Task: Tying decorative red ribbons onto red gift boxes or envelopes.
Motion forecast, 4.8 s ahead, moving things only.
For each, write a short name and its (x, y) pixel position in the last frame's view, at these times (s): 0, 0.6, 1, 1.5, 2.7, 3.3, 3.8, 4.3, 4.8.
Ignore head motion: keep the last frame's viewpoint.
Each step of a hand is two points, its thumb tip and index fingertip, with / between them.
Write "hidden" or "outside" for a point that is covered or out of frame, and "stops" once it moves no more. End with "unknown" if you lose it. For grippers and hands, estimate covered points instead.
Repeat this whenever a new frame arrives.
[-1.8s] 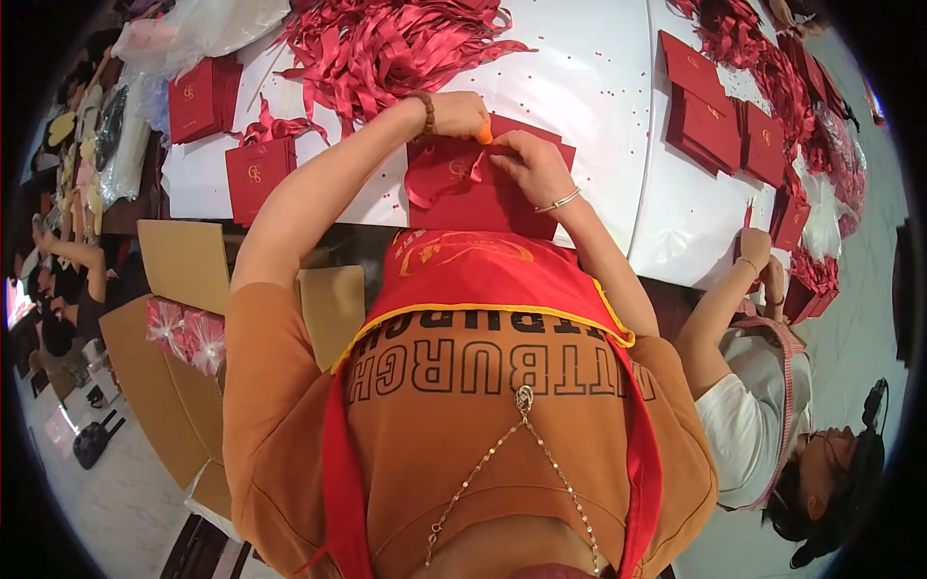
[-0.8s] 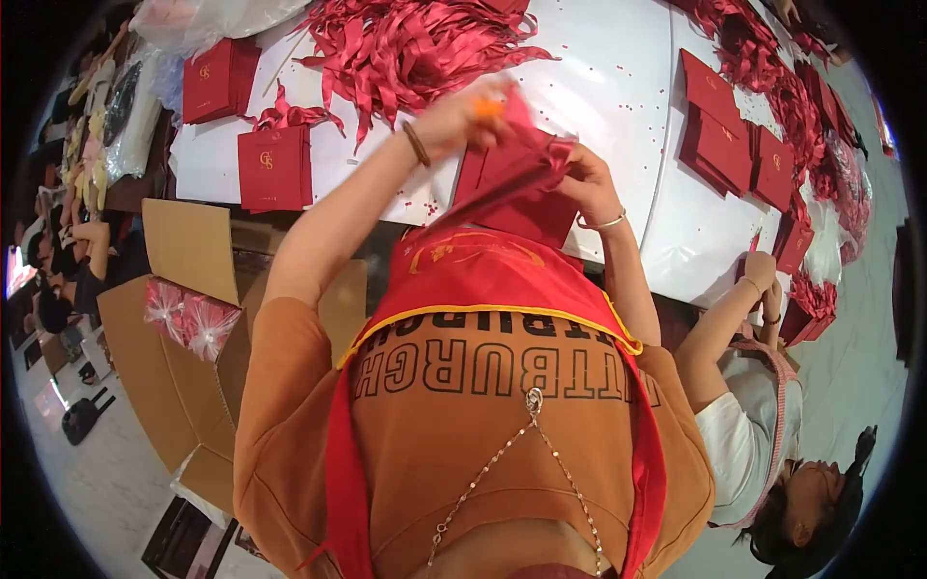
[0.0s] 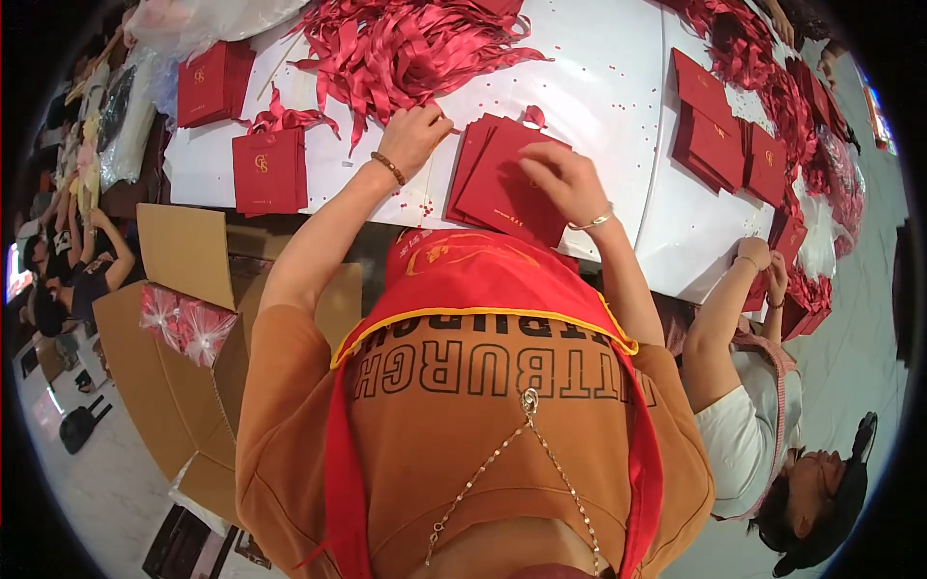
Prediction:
red satin ribbon: (533, 116) (507, 114) (505, 108) (509, 110) stops
red satin ribbon: (430, 110) (431, 135) hidden hidden hidden hidden hidden hidden hidden
left hand: (445, 134)/(447, 124) (481, 155)/(483, 149) (484, 150)/(488, 142) (486, 151)/(490, 144) (488, 149)/(489, 142) (494, 151)/(493, 145) (485, 148)/(486, 142) (492, 154)/(495, 147) (507, 151)/(509, 143)
right hand: (538, 159)/(536, 151) (507, 154)/(515, 137) (501, 154)/(503, 139) (500, 156)/(505, 140) (503, 157)/(503, 139) (504, 158)/(503, 142) (505, 159)/(508, 142) (502, 159)/(502, 146) (513, 163)/(512, 150)

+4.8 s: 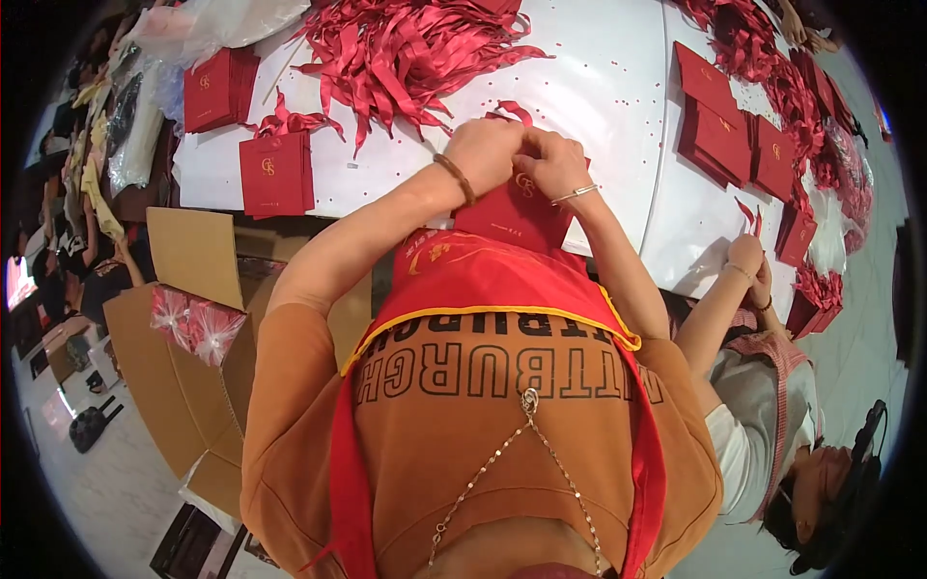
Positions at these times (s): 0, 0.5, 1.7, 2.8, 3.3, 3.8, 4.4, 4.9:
red paper gift bag with gold logo: (516, 195) (513, 194) (510, 186) (511, 185) (504, 186) (498, 184) (493, 191) (493, 194)
red satin ribbon: hidden (474, 160) (465, 173) (431, 137) (488, 125) (491, 124) (437, 151) (436, 150)
left hand: (508, 148)/(510, 140) (497, 133)/(489, 135) (514, 100)/(509, 102) (320, 130)/(341, 108) (479, 133)/(478, 130) (489, 133)/(490, 126) (508, 157)/(512, 149) (509, 153)/(511, 148)
right hand: (515, 160)/(514, 147) (502, 167)/(513, 145) (502, 163)/(504, 146) (501, 145)/(507, 132) (529, 163)/(528, 141) (530, 157)/(539, 146) (528, 161)/(528, 148) (526, 163)/(525, 147)

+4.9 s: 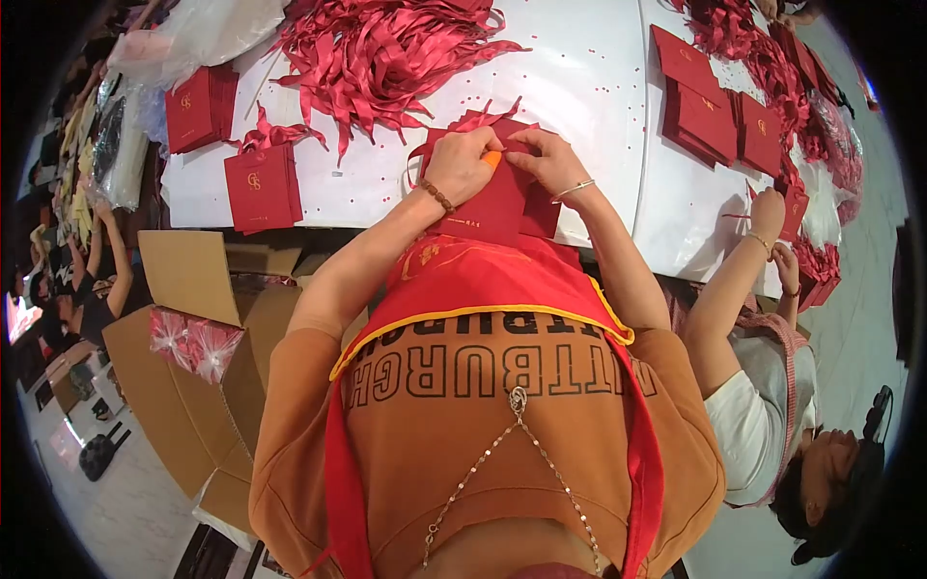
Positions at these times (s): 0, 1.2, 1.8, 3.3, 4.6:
red paper gift bag with gold logo: (479, 191) (477, 191) (474, 191) (458, 190) (453, 188)
red satin ribbon: (419, 152) (418, 154) (419, 174) (432, 200) (431, 194)
left hand: (492, 148)/(494, 143) (491, 156)/(492, 144) (496, 157)/(497, 143) (477, 146)/(477, 152) (466, 105)/(470, 103)
right hand: (510, 158)/(508, 142) (509, 160)/(511, 143) (512, 162)/(517, 148) (492, 164)/(486, 149) (492, 165)/(493, 152)

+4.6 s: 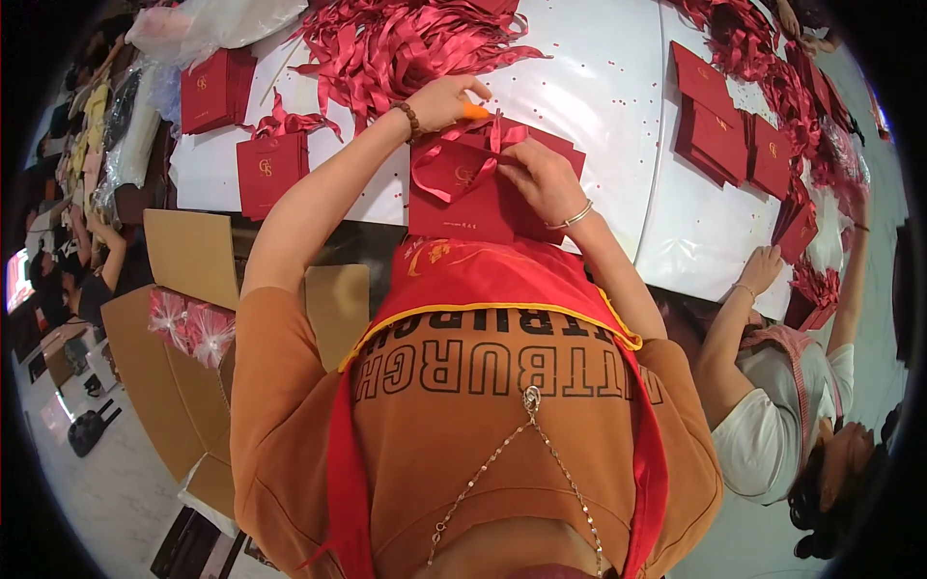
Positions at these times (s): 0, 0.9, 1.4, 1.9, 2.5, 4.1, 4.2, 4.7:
red paper gift bag with gold logo: (465, 190) (456, 188) (453, 181) (269, 171) (269, 162) stops
red satin ribbon: (442, 194) (472, 89) (444, 123) (277, 123) hidden (284, 107) stops
left hand: (482, 108)/(486, 106) (476, 39)/(479, 60) (435, 134)/(424, 116) (240, 135)/(230, 137) (322, 85)/(320, 67) (484, 143)/(487, 136) stops
right hand: (505, 169)/(507, 156) (485, 177)/(489, 129) (476, 144)/(483, 126) (466, 154)/(461, 137) (537, 141)/(540, 126) (501, 151)/(504, 133) stops

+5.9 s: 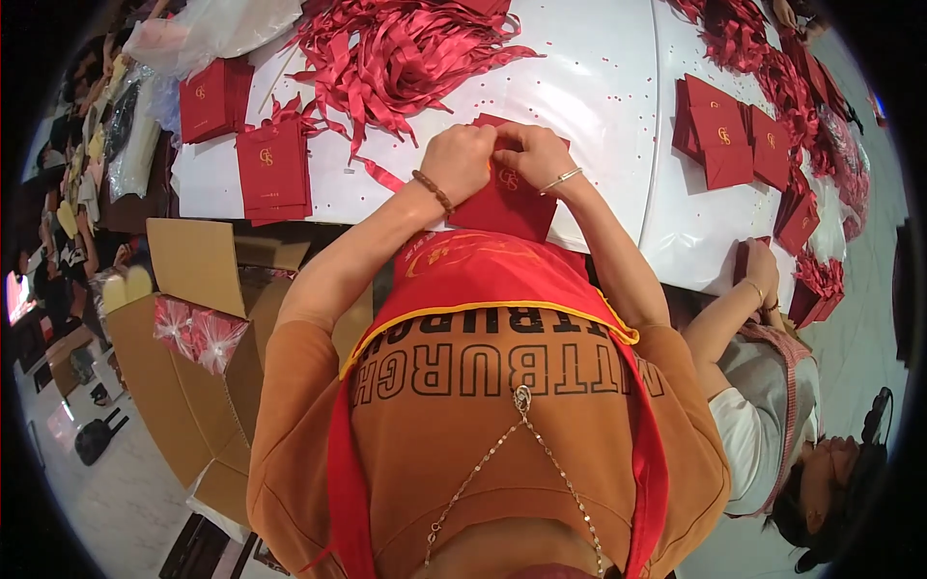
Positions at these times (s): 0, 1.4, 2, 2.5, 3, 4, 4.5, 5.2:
red satin ribbon: (382, 175) (417, 203) (428, 166) (428, 174) (490, 125) (479, 130) (451, 174) (450, 181)
left hand: (484, 148)/(485, 144) (481, 152)/(476, 153) (370, 159)/(350, 169) (373, 144)/(366, 146) (496, 133)/(497, 129) (516, 157)/(515, 149) (520, 159)/(519, 156) (524, 168)/(527, 154)
right hand: (498, 156)/(493, 137) (490, 170)/(492, 155) (497, 154)/(502, 134) (498, 155)/(502, 134) (503, 163)/(508, 142) (534, 163)/(540, 152) (536, 167)/(539, 149) (537, 171)/(540, 157)

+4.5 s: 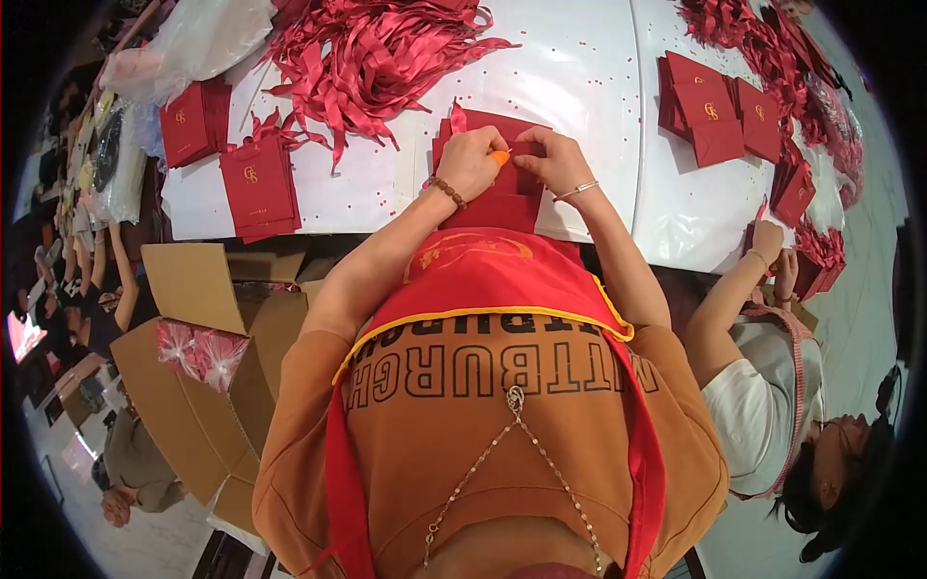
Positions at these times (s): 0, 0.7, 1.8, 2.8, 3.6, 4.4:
red paper gift bag with gold logo: (490, 193) (489, 193) (485, 191) (478, 190) (469, 193) (453, 181)
red satin ribbon: (435, 174) (434, 181) (458, 197) (464, 191) (464, 212) (456, 90)
left hand: (503, 152)/(501, 150) (508, 161)/(510, 146) (502, 142)/(492, 142) (474, 93)/(463, 102) (469, 89)/(458, 102) (442, 40)/(454, 55)
right hand: (520, 159)/(522, 141) (521, 163)/(523, 148) (519, 169)/(513, 156) (512, 168)/(511, 158) (509, 178)/(509, 166) (504, 176)/(504, 163)

